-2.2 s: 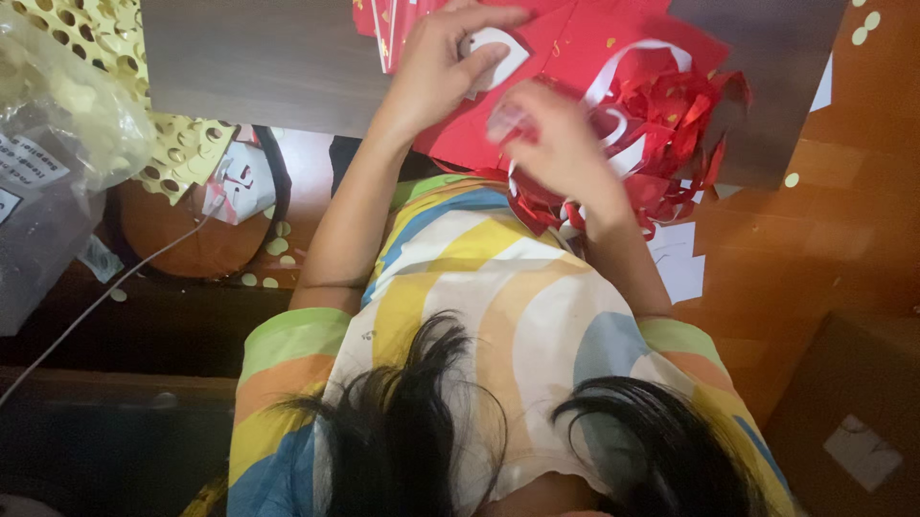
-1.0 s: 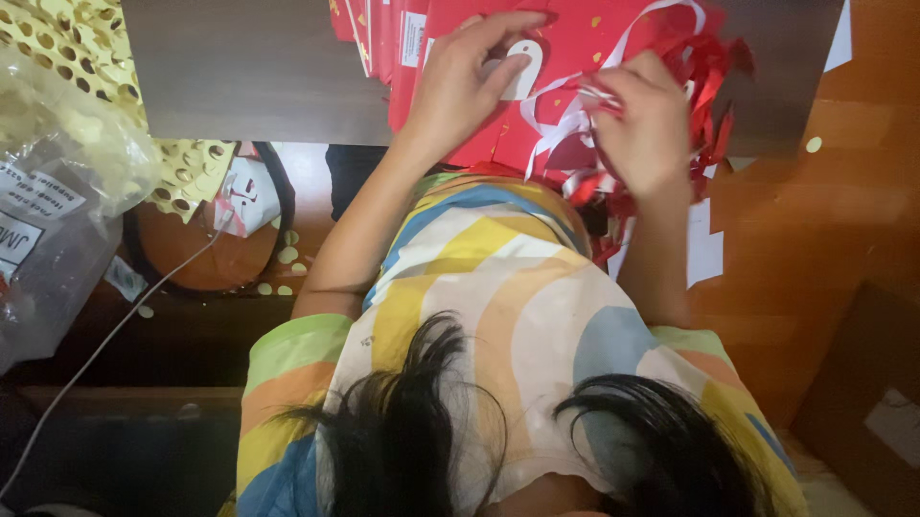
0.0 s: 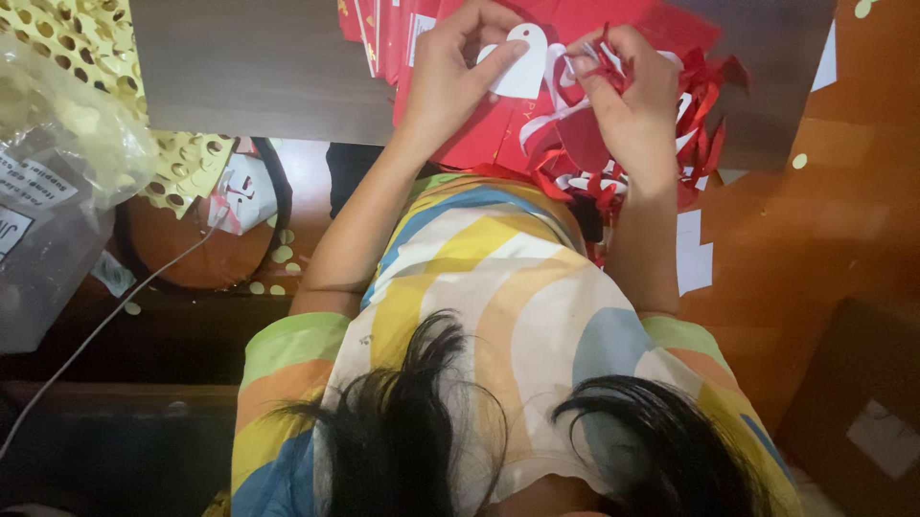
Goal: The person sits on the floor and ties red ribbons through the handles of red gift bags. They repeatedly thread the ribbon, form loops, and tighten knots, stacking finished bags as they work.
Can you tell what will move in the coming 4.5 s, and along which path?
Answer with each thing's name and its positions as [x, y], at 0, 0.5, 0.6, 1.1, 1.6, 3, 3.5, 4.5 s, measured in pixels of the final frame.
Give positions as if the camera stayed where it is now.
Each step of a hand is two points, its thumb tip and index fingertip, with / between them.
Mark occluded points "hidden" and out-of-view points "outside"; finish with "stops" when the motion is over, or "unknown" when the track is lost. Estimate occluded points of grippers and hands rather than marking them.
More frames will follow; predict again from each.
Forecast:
bundle of red and white ribbons with tags: [640, 115] [628, 112] [627, 112] [621, 111] [617, 118] [635, 73] [542, 32] [416, 36]
left hand: [518, 50]/[513, 32] [512, 56]/[519, 18] [512, 59]/[521, 24] [526, 68]/[532, 42] [522, 57]/[519, 40] outside outside [579, 43]/outside
right hand: [582, 63]/[584, 49] [559, 58]/[564, 43] [554, 50]/[570, 44] [557, 48]/[572, 21] [530, 70]/[531, 32] [722, 44]/outside [664, 190]/[707, 110] [604, 207]/[719, 129]

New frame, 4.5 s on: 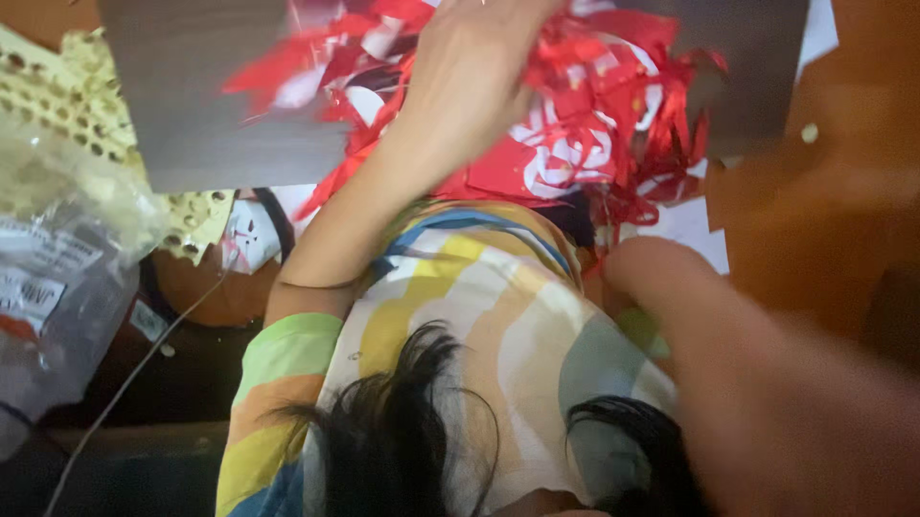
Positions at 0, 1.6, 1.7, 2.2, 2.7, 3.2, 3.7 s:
bundle of red and white ribbons with tags: [388, 79] [374, 63] [371, 69] [373, 80] [364, 29] [376, 35] [376, 52]
stack of red gift bags with gold hearts: [503, 151] [508, 123] [503, 124] [509, 136] [500, 90] [507, 102] [490, 153]
left hand: [535, 74]/outside [482, 38]/outside [479, 37]/outside [485, 53]/[501, 16] outside outside outside
right hand: [585, 220]/[695, 139] [551, 111]/[634, 6] [551, 111]/[631, 13] [571, 112]/[632, 60] [607, 0]/outside outside outside

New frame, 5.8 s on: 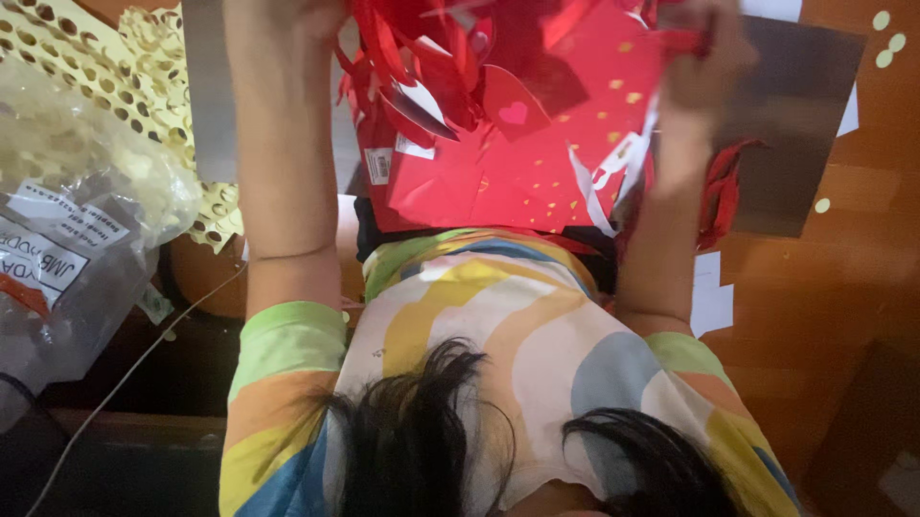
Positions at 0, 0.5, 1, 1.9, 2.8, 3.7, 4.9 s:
bundle of red and white ribbons with tags: hidden hidden [469, 38] [520, 77] [528, 55] [465, 66] [490, 89]
right hand: [700, 26]/[692, 12] [665, 14]/[663, 22] [653, 18]/outside [521, 106]/outside [493, 55]/[473, 66] [425, 85]/[392, 76] [508, 37]/outside

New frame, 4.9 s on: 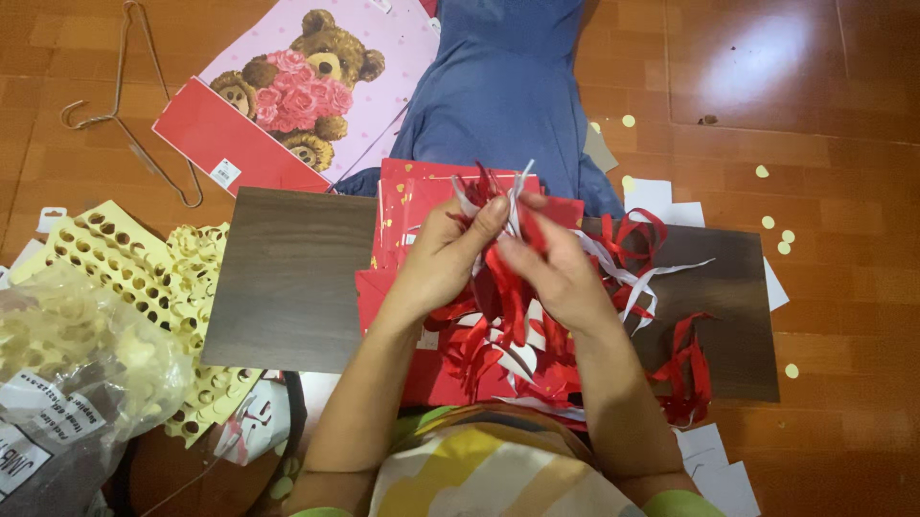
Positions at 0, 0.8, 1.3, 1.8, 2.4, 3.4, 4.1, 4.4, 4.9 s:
bundle of red and white ribbons with tags: [500, 280] [509, 269] [555, 241] [578, 213] [605, 220] [648, 212] [577, 237] [540, 249] [584, 234]
single red ribbon: hidden hidden [561, 356] [561, 356] [561, 356] [563, 350] [489, 213] [497, 220] [510, 228]
left hand: [501, 206]/[531, 206] [449, 156]/[497, 114] [535, 272]/[519, 185] [535, 285]/[512, 132] [526, 294]/[520, 216] [545, 349]/[562, 333] [480, 193]/[481, 198] [498, 197]/[496, 202] [505, 229]/[501, 230]
right hand: [511, 246]/[499, 216] [481, 215]/[511, 162] [593, 142]/[567, 139] [659, 82]/[614, 90] [853, 61]/[793, 93] [697, 117]/[682, 124] [540, 195]/[550, 164] [504, 228]/[516, 179] [609, 147]/[586, 160]

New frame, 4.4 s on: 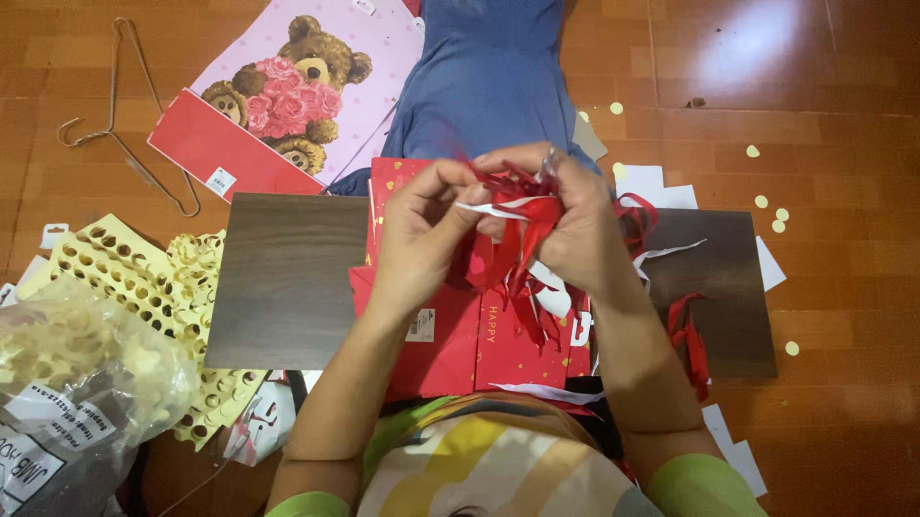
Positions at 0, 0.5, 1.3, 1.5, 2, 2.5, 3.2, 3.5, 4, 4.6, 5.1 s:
bundle of red and white ribbons with tags: [525, 244] [563, 226] [552, 222] [552, 222] [523, 250] [406, 218] [466, 220] [500, 118] [490, 76] [477, 128] [475, 128]
single red ribbon: [474, 215] [492, 224] [514, 173] [496, 183] hidden hidden hidden hidden hidden hidden hidden
left hand: [480, 193]/[479, 198] [490, 225]/[487, 226] [518, 180]/[508, 175] [532, 180]/[518, 160] [548, 243]/[551, 130] [400, 201]/[409, 201] [482, 189]/[497, 172] [531, 95]/[541, 91] [465, 47]/[477, 50] [448, 149]/[427, 95] [509, 148]/[507, 137]
right hand: [487, 224]/[497, 173] [587, 136]/[566, 151] [559, 137]/[534, 122] [537, 145]/[538, 149] [493, 213]/[478, 195] [630, 269]/[619, 245] [512, 298]/[526, 195] [464, 222]/[531, 107] [553, 105]/[536, 68] [529, 118]/[524, 117] [546, 114]/[531, 114]

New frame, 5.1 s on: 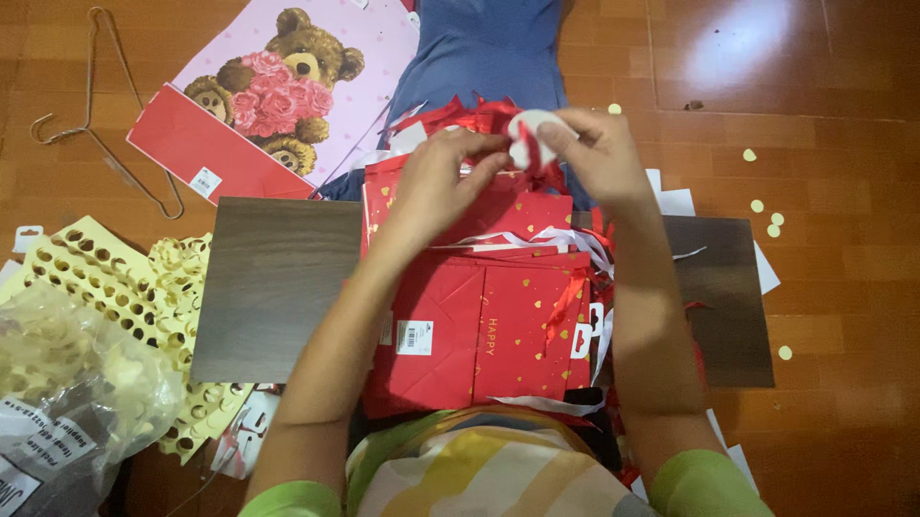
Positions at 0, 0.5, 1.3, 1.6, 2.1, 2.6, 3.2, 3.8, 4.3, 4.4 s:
red ribbon with white heart tag: [532, 141] [513, 220] [508, 264] [500, 265] [518, 274] [536, 299] [548, 307] [547, 341] [534, 329] [539, 328]
left hand: [504, 162]/[502, 150] [495, 223]/[505, 217] [498, 251]/[513, 218] [470, 226]/[482, 205] [453, 182]/[471, 178] [482, 218]/[493, 245] [561, 232]/[587, 242] [580, 305]/[574, 310] [532, 300]/[503, 246] [537, 292]/[506, 256]
right hand: [542, 128]/[527, 127] [508, 215]/[509, 141] [517, 237]/[511, 236] [512, 272]/[510, 273] [549, 291]/[529, 295] [581, 291]/[564, 283] [552, 391]/[545, 380] [581, 293]/[573, 287] [566, 302]/[565, 299] [571, 301]/[568, 296]

